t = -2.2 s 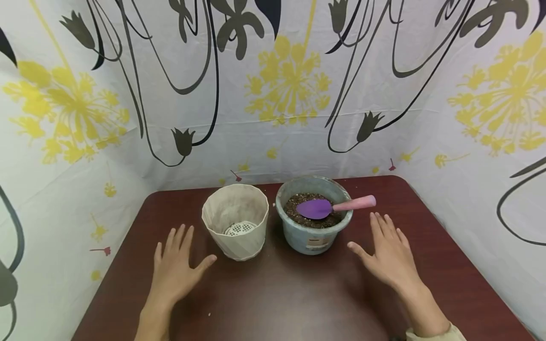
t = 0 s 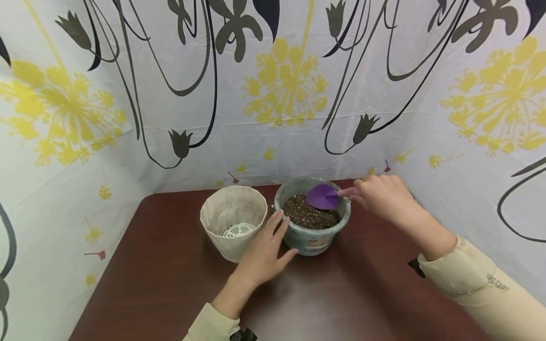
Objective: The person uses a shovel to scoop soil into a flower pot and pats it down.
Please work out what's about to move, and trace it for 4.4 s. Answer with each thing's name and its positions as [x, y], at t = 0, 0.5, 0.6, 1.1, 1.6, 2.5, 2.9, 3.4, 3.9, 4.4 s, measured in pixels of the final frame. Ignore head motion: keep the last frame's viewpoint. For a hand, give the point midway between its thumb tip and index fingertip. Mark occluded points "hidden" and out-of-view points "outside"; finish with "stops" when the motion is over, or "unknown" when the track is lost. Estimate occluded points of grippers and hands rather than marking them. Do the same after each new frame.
purple shovel with pink handle: [338, 194] [343, 195] [343, 197] [336, 212] [327, 217] [328, 210] [329, 209] [334, 204] [335, 200] [332, 198]
left hand: [298, 233] [297, 234] [297, 234] [298, 234] [298, 235] [293, 232] [265, 225] [236, 235] [232, 239] [223, 239]
right hand: [360, 196] [357, 201] [354, 202] [353, 217] [337, 218] [345, 209] [348, 208] [352, 203] [352, 199] [349, 197]

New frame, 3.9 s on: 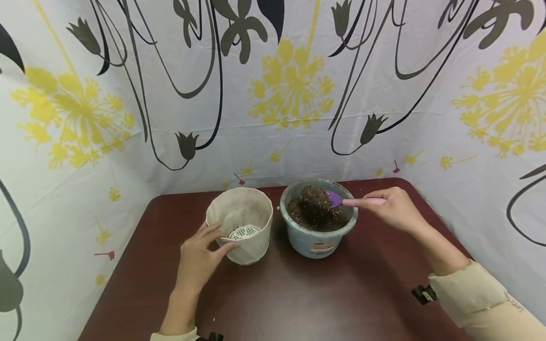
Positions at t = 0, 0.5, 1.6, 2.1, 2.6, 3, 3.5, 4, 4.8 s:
purple shovel with pink handle: [341, 202] [338, 200] [314, 199] [294, 201] [263, 204] [250, 206] [250, 207] [263, 203] [304, 193]
white flower pot: [241, 225] [233, 226] [219, 228] stops
left hand: [237, 241] [228, 240] [213, 244] [212, 244] [213, 244] [213, 244] [217, 234] [235, 228] [272, 222]
right hand: [359, 201] [356, 199] [334, 199] [314, 201] [282, 207] [266, 209] [271, 212] [283, 207] [324, 198]

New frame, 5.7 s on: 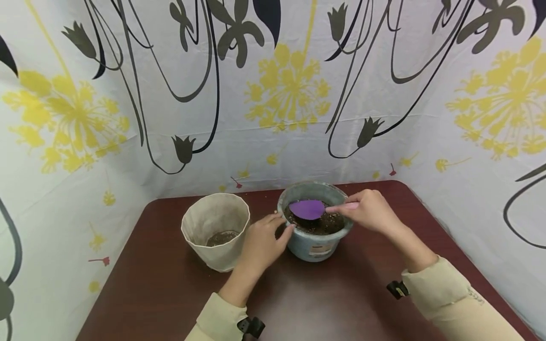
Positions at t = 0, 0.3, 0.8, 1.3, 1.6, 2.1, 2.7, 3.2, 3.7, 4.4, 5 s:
purple shovel with pink handle: [325, 209] [335, 214] [347, 196] [339, 207] [332, 218] [325, 222] [327, 219] [335, 212] [338, 211] [337, 206] [326, 200]
left hand: [295, 223] [298, 223] [295, 219] [296, 219] [296, 219] [298, 221] [297, 219] [297, 220] [297, 221] [288, 217] [262, 219]
right hand: [341, 210] [351, 216] [364, 201] [349, 214] [342, 221] [339, 225] [341, 219] [352, 211] [358, 214] [356, 207] [345, 199]

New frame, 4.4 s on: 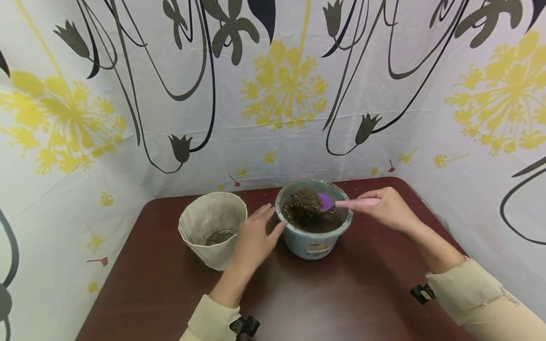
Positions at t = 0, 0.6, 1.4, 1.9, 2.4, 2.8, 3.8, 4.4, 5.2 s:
purple shovel with pink handle: [334, 204] [323, 198] [304, 199] [286, 199] [255, 208] [243, 214] [251, 207] [292, 194] [337, 197]
left hand: [285, 215] [259, 217] [206, 232] [203, 235] [203, 236] [204, 236] [204, 233] [243, 218] [295, 217]
right hand: [353, 205] [342, 197] [322, 197] [303, 197] [273, 210] [263, 218] [272, 211] [314, 197] [357, 199]

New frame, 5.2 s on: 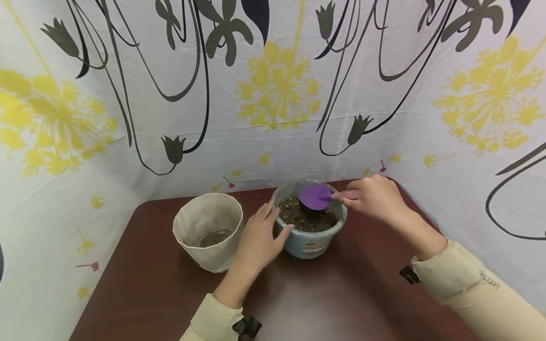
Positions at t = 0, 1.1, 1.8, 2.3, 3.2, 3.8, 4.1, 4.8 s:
purple shovel with pink handle: [332, 196] [335, 201] [334, 212] [331, 208] [332, 201] [332, 200] [326, 197] [304, 191]
left hand: [290, 217] [290, 218] [291, 218] [290, 217] [290, 218] [288, 216] [282, 214] [249, 216]
right hand: [351, 198] [342, 198] [343, 209] [348, 205] [351, 199] [350, 197] [344, 194] [322, 188]

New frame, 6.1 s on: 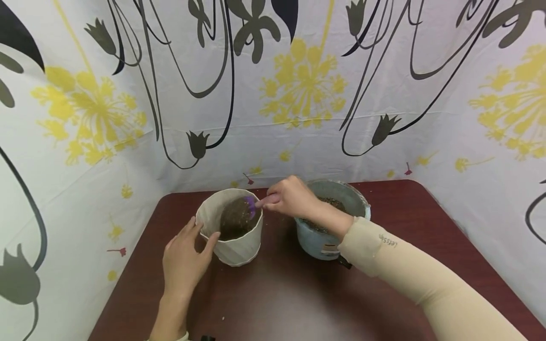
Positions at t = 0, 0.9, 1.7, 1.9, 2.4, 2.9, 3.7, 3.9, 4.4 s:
purple shovel with pink handle: [258, 204] [266, 201] [319, 185] [330, 188] [344, 196] [343, 209] [358, 200] [356, 208] [351, 214]
left hand: [215, 229] [221, 224] [261, 220] [270, 218] [304, 216] stops
right hand: [273, 204] [285, 203] [338, 188] [349, 190] [361, 198] [356, 212] [371, 202] [370, 209] [364, 214]

